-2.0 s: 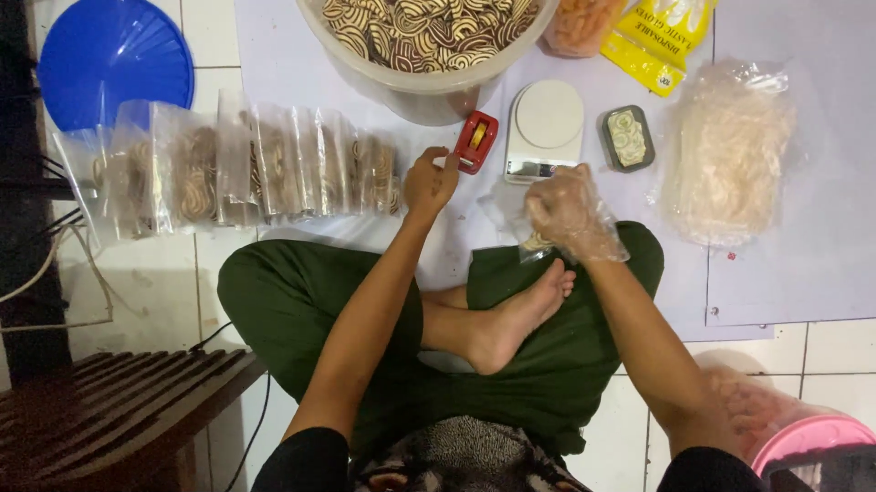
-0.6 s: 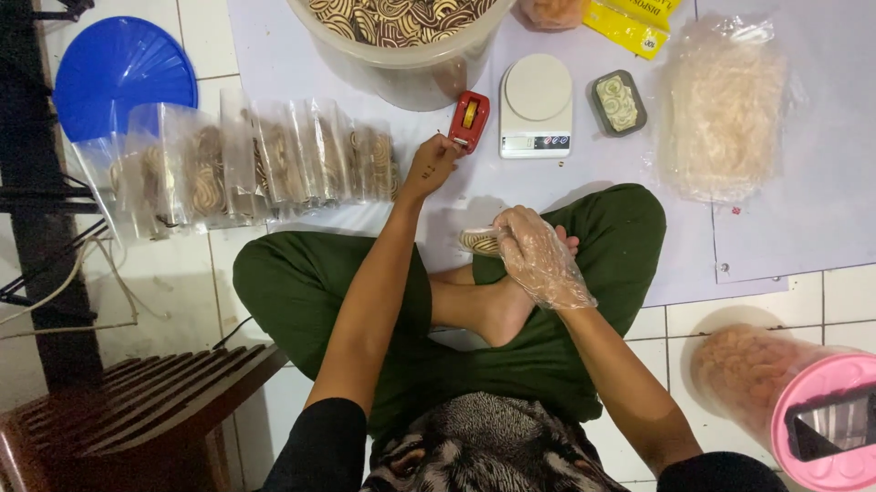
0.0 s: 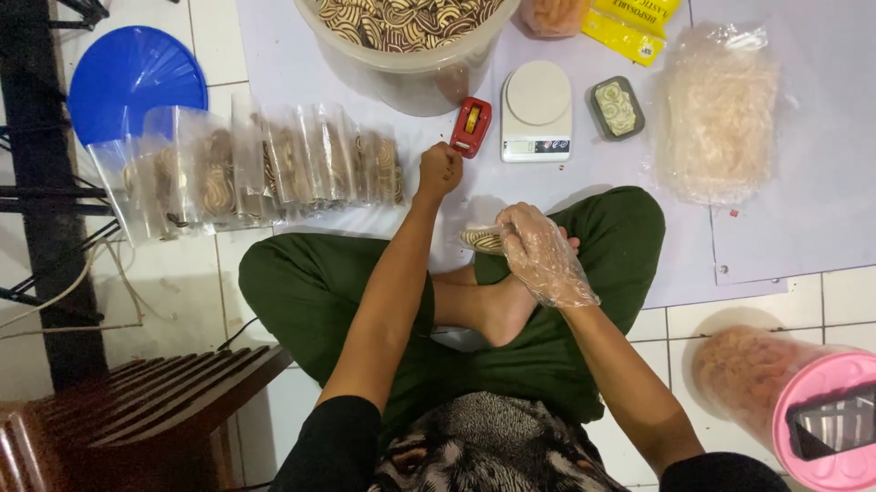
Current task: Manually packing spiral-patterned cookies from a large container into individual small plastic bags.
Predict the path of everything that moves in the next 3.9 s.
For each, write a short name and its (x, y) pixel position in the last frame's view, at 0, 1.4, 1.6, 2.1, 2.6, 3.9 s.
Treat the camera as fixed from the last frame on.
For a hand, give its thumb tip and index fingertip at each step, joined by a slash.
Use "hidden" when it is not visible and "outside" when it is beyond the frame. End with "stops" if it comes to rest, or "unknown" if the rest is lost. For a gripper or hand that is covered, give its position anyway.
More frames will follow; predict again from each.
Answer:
small clear plastic bag of spiral cookies: (486, 239) (514, 251) (515, 252) (522, 257) (525, 256) (515, 271)
left hand: (454, 156)/(455, 160) (479, 241)/(485, 239) (510, 264)/(515, 263) (514, 249)/(519, 252) (516, 246)/(518, 248) (517, 266)/(505, 262)
right hand: (499, 232)/(495, 223) (540, 235)/(540, 222) (537, 239)/(538, 228) (532, 255)/(529, 240) (533, 257)/(525, 244) (541, 262)/(535, 251)

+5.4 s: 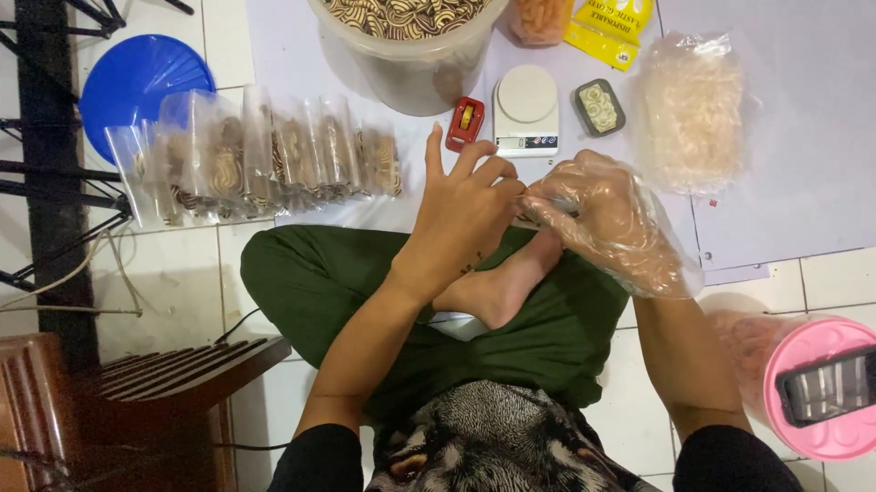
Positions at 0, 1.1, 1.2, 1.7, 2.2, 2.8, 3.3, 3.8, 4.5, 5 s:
small clear plastic bag of spiral cookies: (524, 210) (200, 150) (221, 145) (129, 140) (109, 168) (125, 173) (120, 161) (124, 173) stops
left hand: (517, 199)/(514, 193) (152, 163)/(156, 165) (181, 156)/(185, 162) (77, 144)/(79, 159) (74, 167)/(68, 176) (130, 208)/(98, 205) (109, 189)/(93, 186) (449, 214)/(428, 178) (639, 240)/(613, 250) (636, 234)/(635, 205)
right hand: (533, 210)/(530, 203) (483, 226)/(483, 215) (468, 231)/(468, 219) (432, 225)/(430, 218) (422, 237)/(418, 231) (428, 254)/(421, 246) (437, 258)/(432, 249) (649, 182)/(567, 120) (720, 167)/(649, 111) (684, 165)/(646, 119)

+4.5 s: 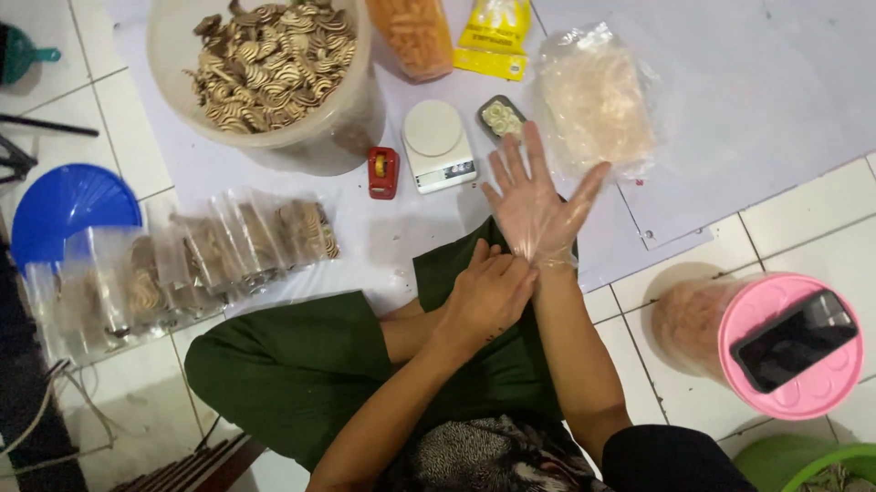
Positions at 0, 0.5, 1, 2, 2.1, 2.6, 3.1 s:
left hand: (536, 267)/(519, 278) (535, 259)/(526, 232) (520, 258)/(521, 262) (530, 240)/(513, 221) (531, 235)/(528, 234) (525, 243)/(519, 232) (506, 312)/(508, 297)
right hand: (604, 170)/(533, 125) (564, 180)/(534, 131) (547, 164)/(540, 112) (523, 121)/(535, 94) (510, 131)/(529, 98) (491, 138)/(534, 111) (506, 152)/(516, 119)

